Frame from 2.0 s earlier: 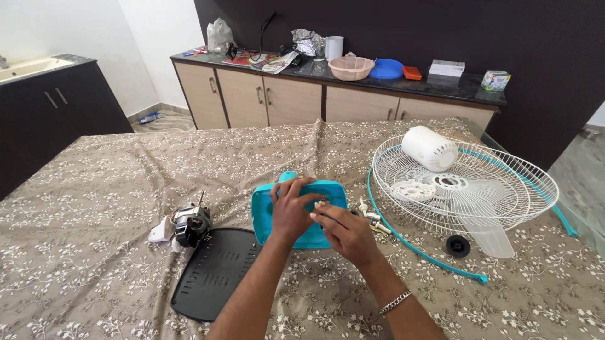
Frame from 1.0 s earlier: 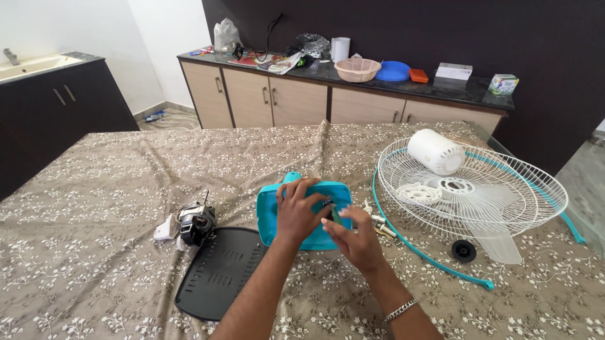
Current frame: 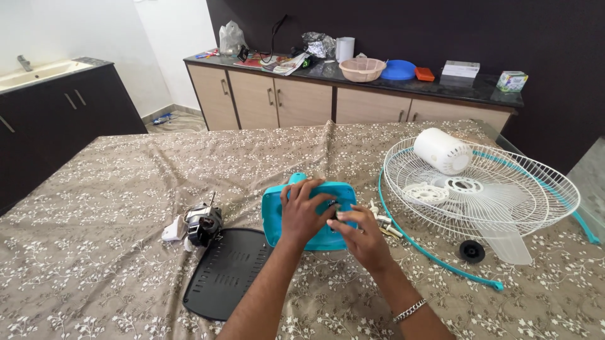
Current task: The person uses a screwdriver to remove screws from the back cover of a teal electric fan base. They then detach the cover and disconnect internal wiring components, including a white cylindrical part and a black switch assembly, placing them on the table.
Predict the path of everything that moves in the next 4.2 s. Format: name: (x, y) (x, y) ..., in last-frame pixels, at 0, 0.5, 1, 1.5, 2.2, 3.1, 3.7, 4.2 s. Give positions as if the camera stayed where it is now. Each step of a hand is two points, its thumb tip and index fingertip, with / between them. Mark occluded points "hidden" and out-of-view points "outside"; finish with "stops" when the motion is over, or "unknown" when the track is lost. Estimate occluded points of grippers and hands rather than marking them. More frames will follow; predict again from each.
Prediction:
green-handled screwdriver: (338, 214) (366, 210) (391, 206) (363, 227) (343, 246) (342, 251) stops
left hand: (335, 208)/(330, 200) (334, 208)/(331, 201) (331, 209)/(332, 202) (331, 208)/(329, 204) (327, 207)/(332, 203) (332, 208)/(332, 205) (336, 211)/(330, 205) (271, 245)/(266, 240)
right hand: (339, 227)/(331, 222) (341, 228)/(336, 223) (386, 204)/(387, 197) (348, 229)/(355, 225) (340, 251)/(340, 240) (339, 256)/(338, 246) (337, 257)/(338, 247) (336, 259)/(336, 250)

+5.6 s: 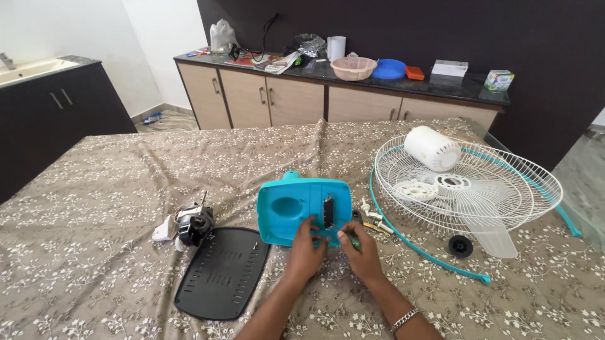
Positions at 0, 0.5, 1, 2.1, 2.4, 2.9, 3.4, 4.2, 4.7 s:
green-handled screwdriver: (352, 240) (342, 236) (336, 239) stops
left hand: (327, 239)/(315, 217) (319, 218)/(315, 216) (316, 222)/(315, 214) (324, 227)/(317, 214) stops
right hand: (340, 235)/(342, 234) (335, 236)/(342, 234) (335, 244)/(337, 229) (335, 244)/(336, 235) (337, 242)/(336, 234) (337, 242)/(337, 235) (334, 242)/(333, 237) (333, 245)/(327, 241) (333, 243)/(327, 242)

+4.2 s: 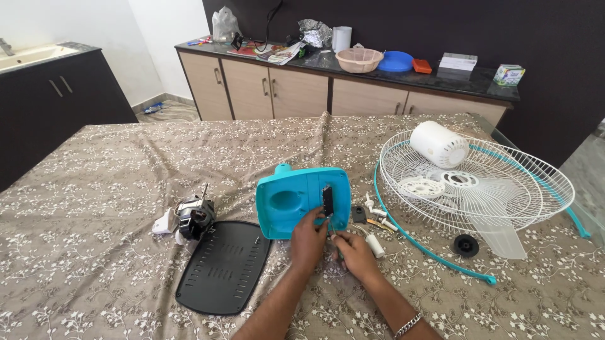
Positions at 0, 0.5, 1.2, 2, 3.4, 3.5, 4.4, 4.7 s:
green-handled screwdriver: (336, 237) (336, 235) (339, 234) (337, 233) (333, 227) (332, 225) (346, 230) (343, 228)
right hand: (336, 238)/(330, 234) (336, 236)/(330, 235) (334, 232)/(332, 223) (333, 236)/(336, 229) (335, 240)/(330, 231) (335, 241)/(330, 231) (340, 229)/(343, 221) (341, 233)/(341, 223)

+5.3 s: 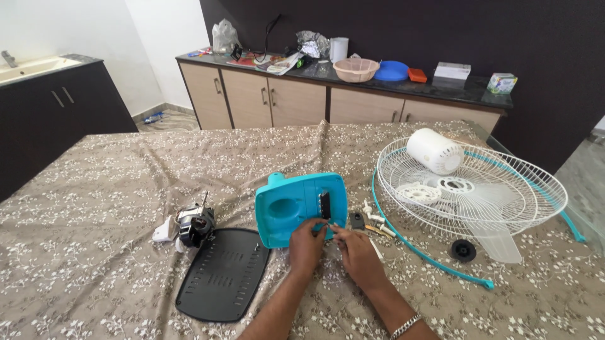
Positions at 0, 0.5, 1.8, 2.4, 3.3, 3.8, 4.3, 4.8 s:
right hand: (338, 242)/(336, 235) (341, 243)/(337, 234) (341, 245)/(333, 233) (338, 246)/(334, 238) (339, 239)/(340, 225) (337, 230)/(341, 212) (335, 239)/(338, 235) (340, 234)/(340, 227)

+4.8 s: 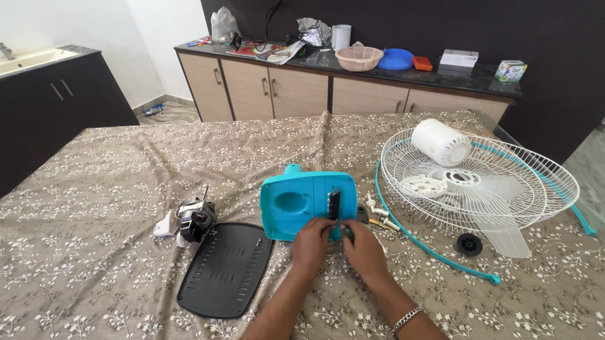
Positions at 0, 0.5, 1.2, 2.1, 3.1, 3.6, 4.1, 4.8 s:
green-handled screwdriver: (347, 231) (345, 218) (342, 216) (343, 219) (336, 227) (352, 217) (379, 232) (360, 238)
white cylindrical capacitor with wires: (382, 246) (382, 246) (382, 246) (382, 246) (382, 246) (382, 246) (379, 246) (351, 252)
left hand: (329, 227)/(333, 221) (332, 221)/(330, 216) (333, 218)/(330, 213) (330, 219)/(327, 215) (261, 241)/(255, 236) (275, 228)/(271, 225) (320, 228)/(317, 225) (338, 233)/(339, 233)
right hand: (343, 230)/(343, 223) (338, 218)/(344, 213) (339, 218)/(340, 208) (338, 219)/(339, 212) (331, 226)/(331, 217) (344, 212)/(345, 206) (372, 254)/(379, 233) (351, 255)/(348, 239)

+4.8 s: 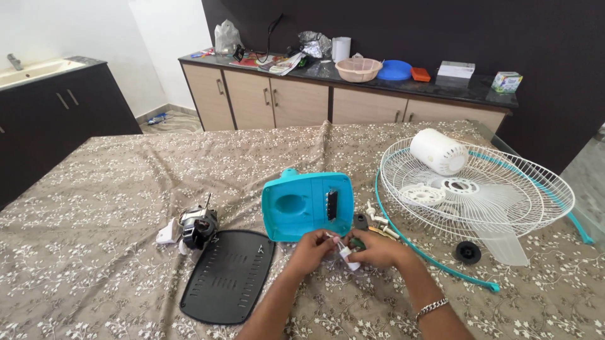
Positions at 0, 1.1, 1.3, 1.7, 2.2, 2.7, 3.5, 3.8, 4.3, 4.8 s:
green-handled screwdriver: (358, 244) (379, 243) stops
white cylindrical capacitor with wires: (350, 258) (345, 253) (349, 258) (337, 244) stops
left hand: (337, 239)/(339, 239) (324, 232)/(326, 229) (318, 229)/(320, 228) (322, 238)/(325, 230) (322, 236)/(324, 234) (319, 236)/(323, 236) (321, 236)/(324, 235) (322, 234)/(324, 232) (328, 240)/(331, 233) (318, 232)/(321, 231)
right hand: (350, 261)/(347, 245) (341, 227)/(334, 225) (335, 233)/(331, 233) (331, 241)/(329, 235) (330, 241)/(332, 234) (333, 238)/(331, 236) stops

